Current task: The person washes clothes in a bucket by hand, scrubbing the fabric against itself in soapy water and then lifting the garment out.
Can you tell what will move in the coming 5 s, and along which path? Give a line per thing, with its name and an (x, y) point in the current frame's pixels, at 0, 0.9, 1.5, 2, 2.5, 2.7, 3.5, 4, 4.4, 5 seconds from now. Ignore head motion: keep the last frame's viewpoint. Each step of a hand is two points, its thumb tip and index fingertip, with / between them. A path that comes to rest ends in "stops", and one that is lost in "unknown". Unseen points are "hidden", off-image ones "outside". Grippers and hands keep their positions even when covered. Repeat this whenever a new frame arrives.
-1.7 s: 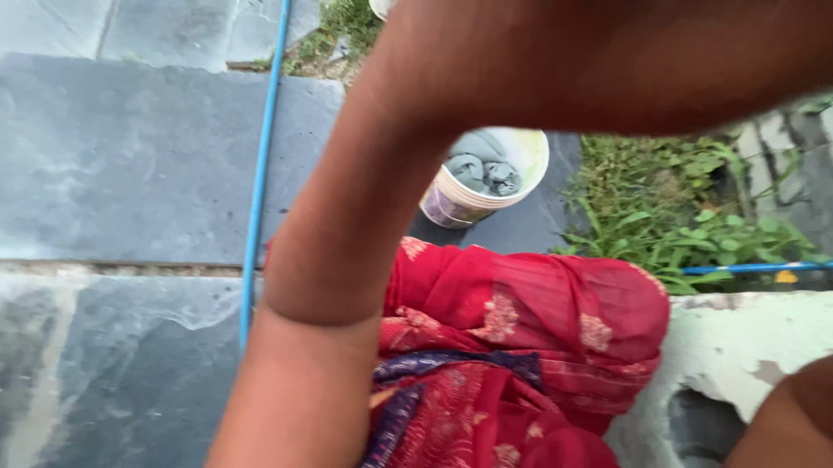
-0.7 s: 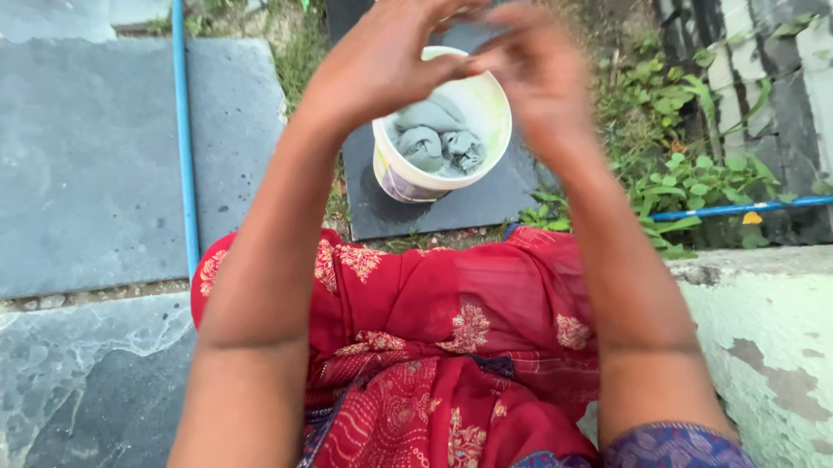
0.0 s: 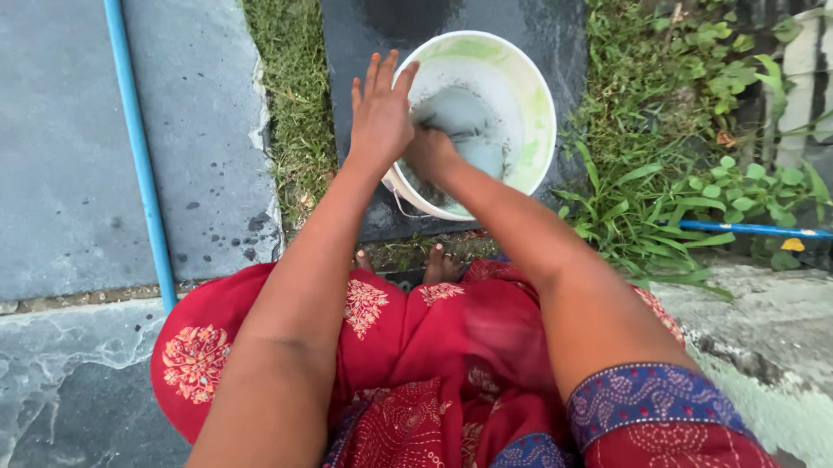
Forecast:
grey-blue garment: (456, 130) (441, 148) (436, 165) (436, 126) (441, 138) (438, 136) (440, 156) (434, 136) (458, 137) (439, 143)
left hand: (403, 111)/(413, 61) (386, 115)/(406, 71) (387, 114)/(400, 75) (385, 116)/(400, 79) (384, 117)/(401, 79) (384, 117)/(401, 81) (386, 121)/(403, 82) (390, 125)/(403, 85) (402, 125)/(401, 85) (381, 125)/(398, 84)
right hand: (417, 156)/(411, 146) (458, 202)/(427, 185) (416, 189)/(406, 176) (400, 183)/(389, 151) (394, 176)/(391, 165) (422, 182)/(416, 176) (464, 163)/(457, 144) (427, 148)/(419, 133) (382, 155)/(381, 133) (456, 191)/(447, 149)

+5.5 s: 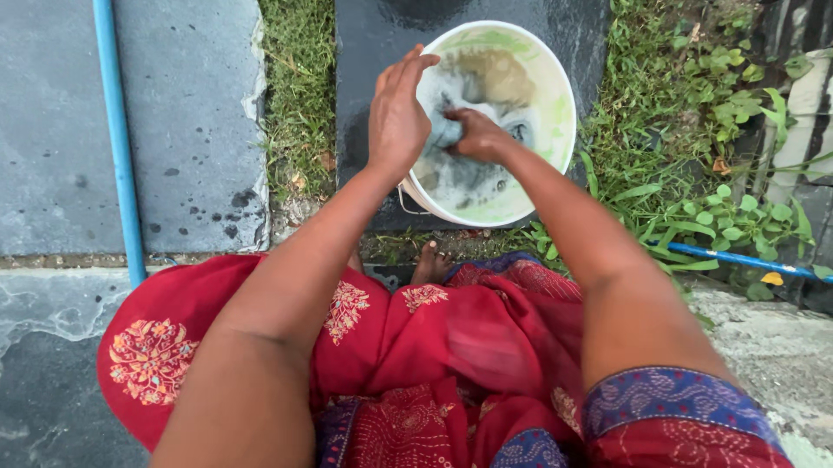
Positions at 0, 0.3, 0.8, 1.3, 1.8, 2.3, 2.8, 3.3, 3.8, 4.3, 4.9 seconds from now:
grey-blue garment: (469, 133) (489, 140) (493, 130) (490, 137) (470, 138) (490, 146) (479, 143) (457, 130) (473, 145) (467, 141) (465, 161)
right hand: (447, 157)/(445, 118) (431, 152)/(434, 130) (418, 94)/(434, 64) (429, 144)/(430, 105) (462, 192)/(455, 145) (435, 172)/(428, 160) (492, 179)/(496, 121) (454, 186)/(434, 152) (418, 170)/(424, 159) (461, 127)/(463, 118) (472, 117)/(485, 108)

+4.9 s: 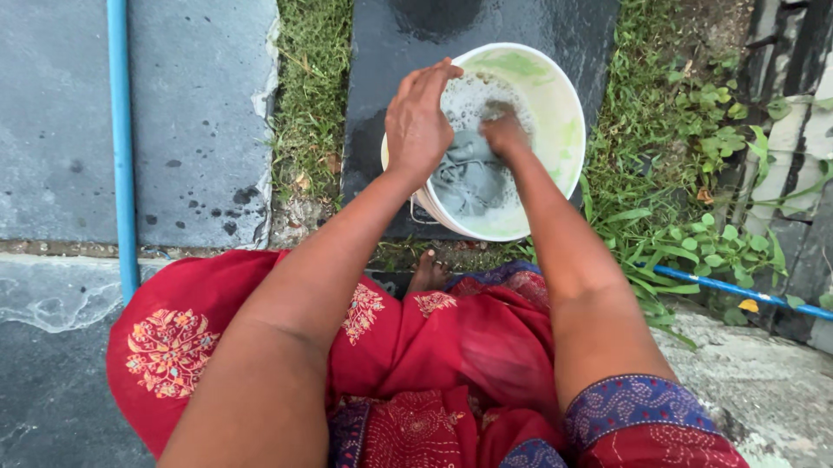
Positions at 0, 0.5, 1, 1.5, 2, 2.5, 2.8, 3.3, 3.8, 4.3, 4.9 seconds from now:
grey-blue garment: (469, 169) (475, 137) (478, 131) (475, 115) (468, 139) (481, 144) (483, 146) (465, 159) (478, 152) (478, 133) (472, 138)
right hand: (479, 126)/(492, 118) (459, 192)/(488, 183) (419, 163)/(419, 162) (469, 143)/(511, 89) (452, 178)/(451, 145) (450, 190)/(437, 154) (419, 155)/(420, 149) (486, 141)/(510, 124) (472, 149)/(482, 140) (464, 174)/(466, 161) (397, 157)/(386, 135)

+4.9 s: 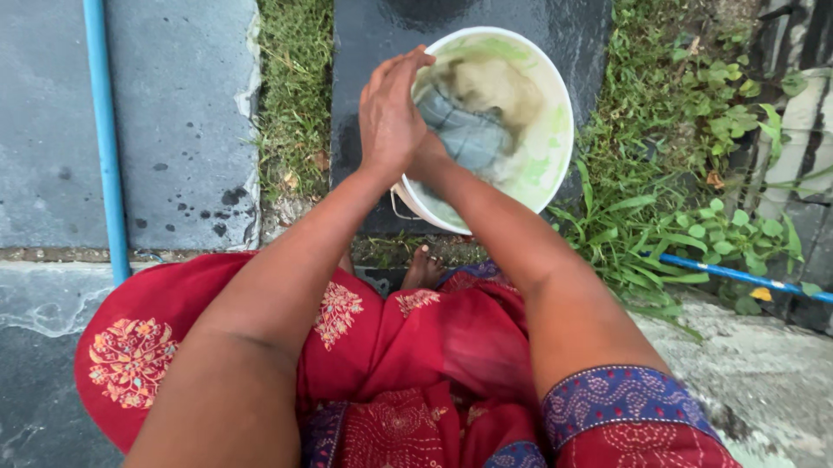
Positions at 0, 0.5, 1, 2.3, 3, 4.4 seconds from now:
grey-blue garment: (462, 130) (465, 126) (460, 128) (456, 143) (475, 137) (474, 165)
right hand: (387, 152)/(375, 130) (469, 157)/(499, 106) (451, 175)/(452, 160) (484, 208)/(465, 151) (464, 165)/(459, 156) (464, 202)/(443, 169)

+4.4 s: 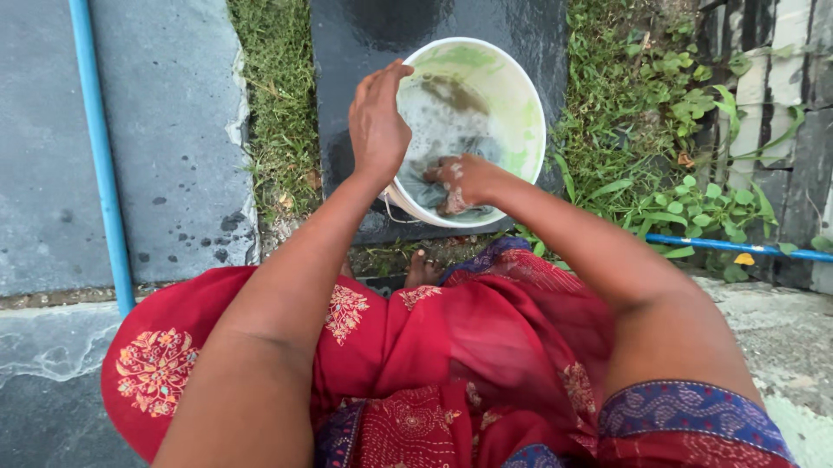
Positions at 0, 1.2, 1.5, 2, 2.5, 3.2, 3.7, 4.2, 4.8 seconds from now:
grey-blue garment: (453, 169) (438, 179) (435, 168) (443, 143) (467, 157) (441, 142) (466, 153) (465, 147) (436, 134)
right hand: (448, 204)/(425, 176) (464, 193)/(442, 177) (462, 191)/(448, 153) (461, 168)/(466, 157) (391, 112)/(405, 93) (427, 193)/(426, 151) (392, 167)/(391, 145) (403, 124)/(417, 95) (439, 215)/(422, 176)

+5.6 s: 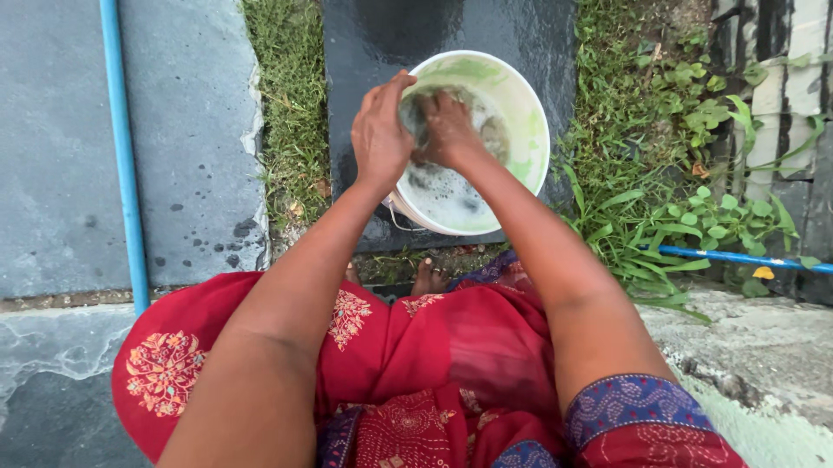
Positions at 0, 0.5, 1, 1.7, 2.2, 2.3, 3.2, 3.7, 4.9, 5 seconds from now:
grey-blue garment: (423, 124) (440, 132) (450, 144) (432, 126) (442, 139) (448, 149) (453, 149) (440, 139) (450, 165) (450, 168)
right hand: (417, 151)/(417, 105) (435, 170)/(425, 146) (443, 193)/(435, 183) (423, 171)/(433, 106) (440, 194)/(445, 173) (452, 215)/(448, 189) (455, 165)/(473, 136) (427, 185)/(437, 155) (444, 124)/(458, 113) (441, 135)/(457, 128)

